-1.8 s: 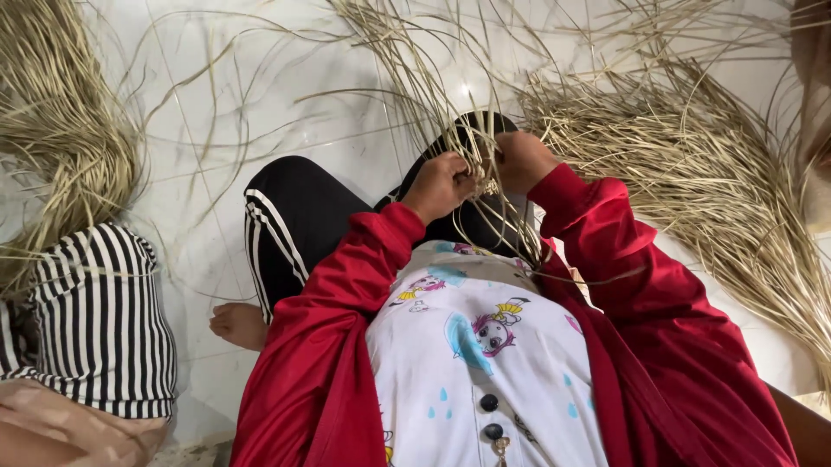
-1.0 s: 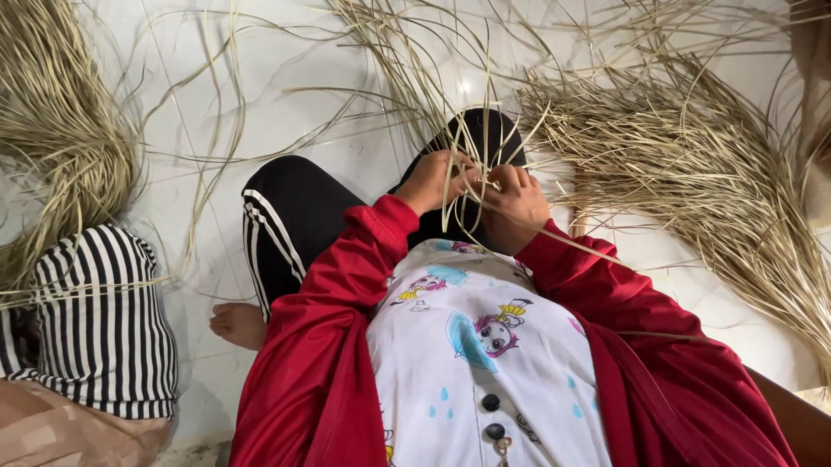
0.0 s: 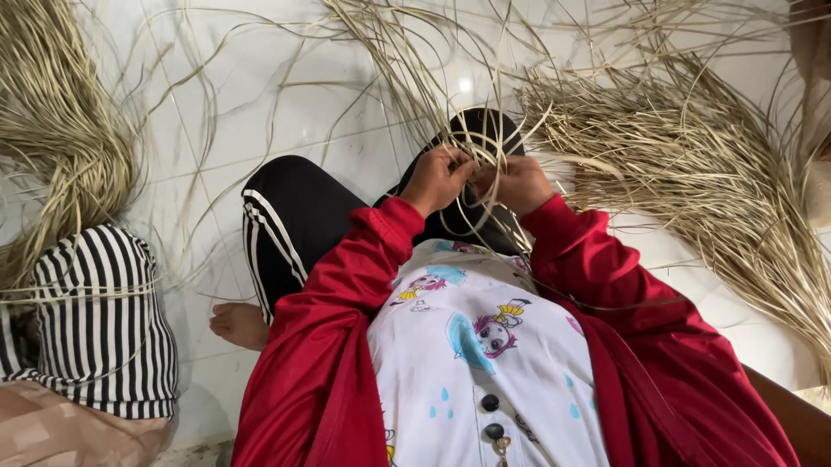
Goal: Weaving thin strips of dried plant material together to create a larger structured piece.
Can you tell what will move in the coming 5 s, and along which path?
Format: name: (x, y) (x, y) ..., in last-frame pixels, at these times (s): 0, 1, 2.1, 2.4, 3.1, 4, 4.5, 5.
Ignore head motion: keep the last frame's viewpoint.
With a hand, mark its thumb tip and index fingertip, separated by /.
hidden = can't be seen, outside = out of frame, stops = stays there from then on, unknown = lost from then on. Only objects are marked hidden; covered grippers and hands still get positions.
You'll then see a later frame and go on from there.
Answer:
right hand: (478, 178)/(482, 182) (481, 198)/(494, 199) (478, 170)/(483, 179) (475, 165)/(483, 160) (488, 171)/(494, 164) (485, 181)/(484, 187) (475, 165)/(486, 159) (480, 179)/(489, 172)

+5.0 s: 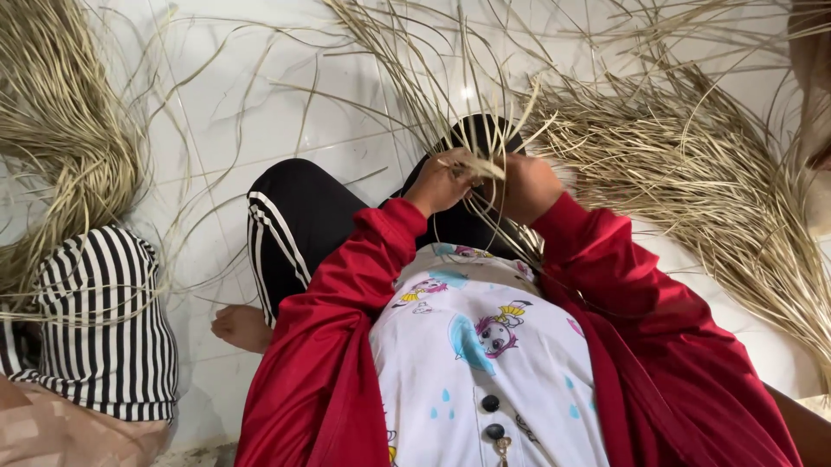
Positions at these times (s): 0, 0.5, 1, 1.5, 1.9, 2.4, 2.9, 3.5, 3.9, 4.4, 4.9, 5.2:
small woven piece with long loose straw ends: (479, 173) (482, 175) (475, 173) (484, 163) (470, 171) (475, 153) (477, 155) (485, 188) (474, 181) (470, 181) (465, 184) (460, 177)
left hand: (477, 170)/(475, 172) (475, 173)/(476, 173) (482, 167)/(459, 161) (474, 163)/(470, 163) (482, 179)/(459, 180) (477, 160)/(472, 161) (485, 153)/(480, 148) (502, 191)/(494, 182) (494, 176)/(488, 168) (487, 172)/(493, 160) (341, 82)/(360, 108) (431, 188)/(454, 222)
right hand: (480, 184)/(489, 177) (484, 194)/(486, 204) (486, 160)/(491, 162) (505, 179)/(511, 173) (494, 207)/(495, 196) (460, 199)/(473, 193) (606, 312)/(593, 310) (572, 174)/(570, 163) (465, 211)/(463, 198) (463, 192)/(445, 201) (463, 186)/(460, 204) (458, 178)/(455, 201)

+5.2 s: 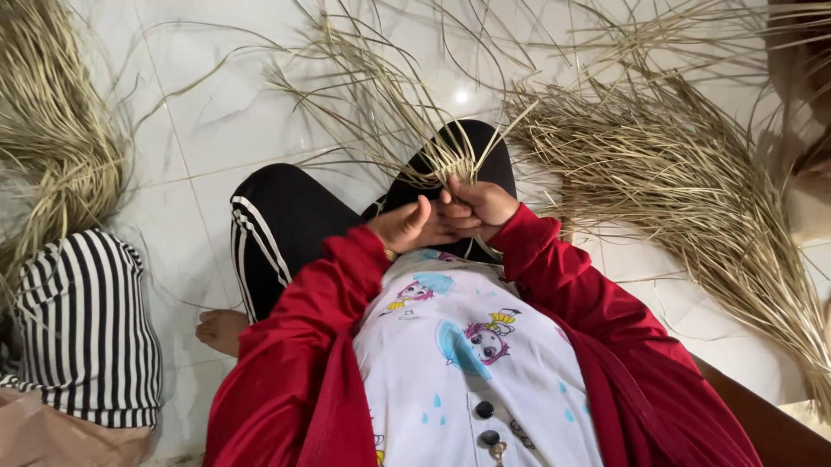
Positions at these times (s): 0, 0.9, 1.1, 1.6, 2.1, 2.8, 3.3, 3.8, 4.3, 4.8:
small woven piece with long loose straw ends: (456, 173) (469, 189) (469, 194) (468, 174) (470, 178) (471, 178) (472, 167) stops
left hand: (427, 182)/(449, 218) outside unknown
right hand: (453, 174)/(451, 196) (459, 200)/(458, 215) (461, 200)/(456, 217) (464, 177)/(454, 194) (465, 181)/(455, 198) (462, 200)/(457, 219) (598, 315)/(603, 306) (566, 134)/(565, 130) (549, 133)/(547, 133) (550, 120)/(546, 124)

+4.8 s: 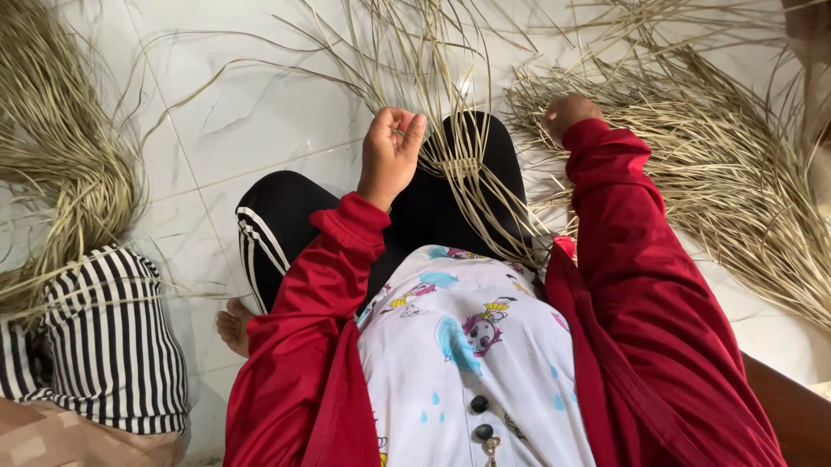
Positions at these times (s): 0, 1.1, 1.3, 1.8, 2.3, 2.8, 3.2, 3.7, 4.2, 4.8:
single thin dried plant strip: hidden (463, 107) (372, 113) (425, 91) (432, 91) (270, 54) (417, 62) (354, 90) (343, 80) (424, 119)
left hand: (424, 119)/(416, 123) (432, 147)/(431, 149) (316, 165)/(312, 154) (427, 95)/(410, 109) (392, 113)/(394, 138) (178, 61)/(151, 16) (418, 75)/(428, 63) (388, 97)/(393, 97) (239, 102)/(250, 88) (363, 81)/(370, 71)
right hand: (549, 117)/(545, 121) (484, 85)/(478, 79) (535, 48)/(531, 50) (442, 101)/(435, 98) (503, 50)/(490, 52) (571, 16)/(569, 11) (439, 73)/(428, 50) (497, 19)/(493, 14) (631, 54)/(638, 56) (466, 138)/(456, 158)

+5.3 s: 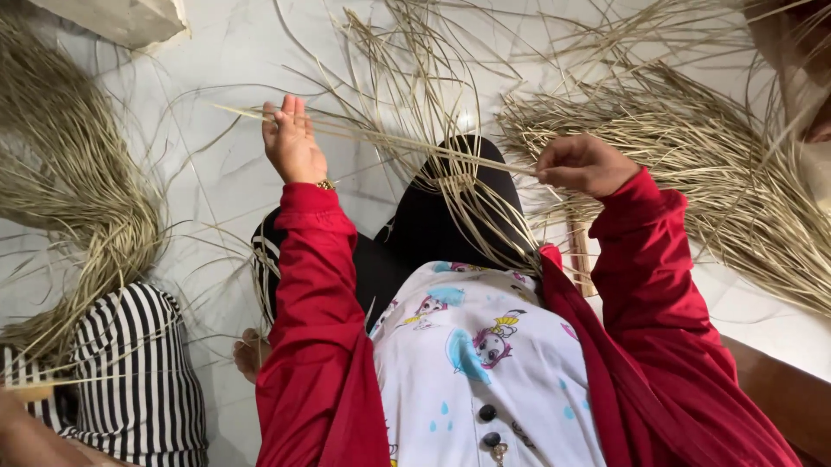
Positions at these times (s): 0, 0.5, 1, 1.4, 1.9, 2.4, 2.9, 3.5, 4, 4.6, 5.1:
single thin dried plant strip: (409, 144) (421, 139) (404, 112) (425, 105) (465, 113) (446, 172) (448, 172) (448, 176) (460, 172) (458, 168) (447, 171)
left hand: (274, 109)/(265, 103) (269, 102)/(271, 94) (373, 75)/(381, 68) (255, 76)/(256, 64) (454, 198)/(474, 183) (434, 180)/(421, 164) (437, 175)/(437, 177) (433, 185)/(436, 180) (436, 183)/(440, 178) (438, 177)/(439, 174) (436, 174)/(440, 175)
right hand: (541, 180)/(537, 176) (606, 164)/(597, 165) (446, 154)/(447, 103) (578, 149)/(579, 154) (541, 83)/(521, 94) (470, 170)/(470, 170) (465, 170)/(470, 171) (466, 174)/(473, 177) (449, 201)/(461, 212) (442, 190)/(446, 197) (443, 184)/(442, 194)

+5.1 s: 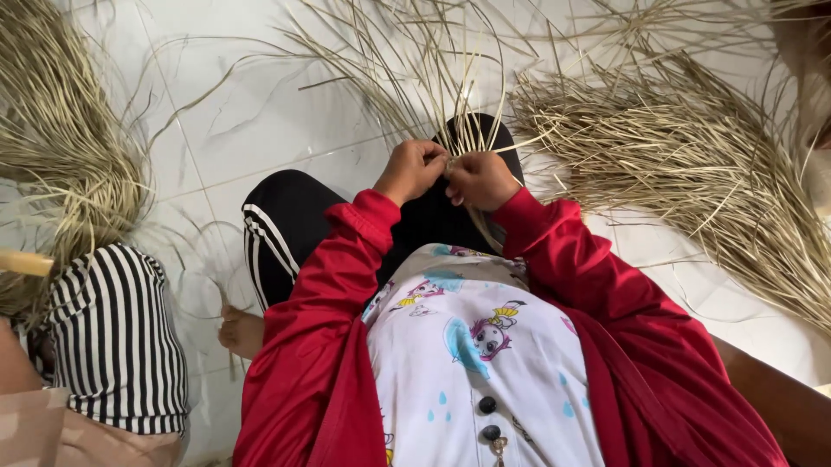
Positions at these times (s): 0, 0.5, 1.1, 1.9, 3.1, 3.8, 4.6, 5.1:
small woven piece with long loose straw ends: (454, 166) (463, 170) (452, 172) (458, 181) (461, 186) (468, 183) (462, 189) (462, 189)
single thin dried plant strip: (454, 158) (450, 158) (434, 174) hidden hidden hidden hidden hidden
left hand: (443, 160)/(447, 162) (449, 171)/(446, 176) (448, 171)/(448, 174) (453, 177)/(453, 181) (457, 183)/(456, 189) (456, 179)/(454, 181) (461, 181)/(457, 186) (461, 181)/(459, 187)
right hand: (449, 171)/(448, 182) (457, 156)/(461, 162) (460, 188)/(458, 185) (453, 156)/(454, 170) (463, 197)/(471, 198) (467, 203)/(471, 205) (471, 175)/(481, 180) (463, 199)/(475, 198)

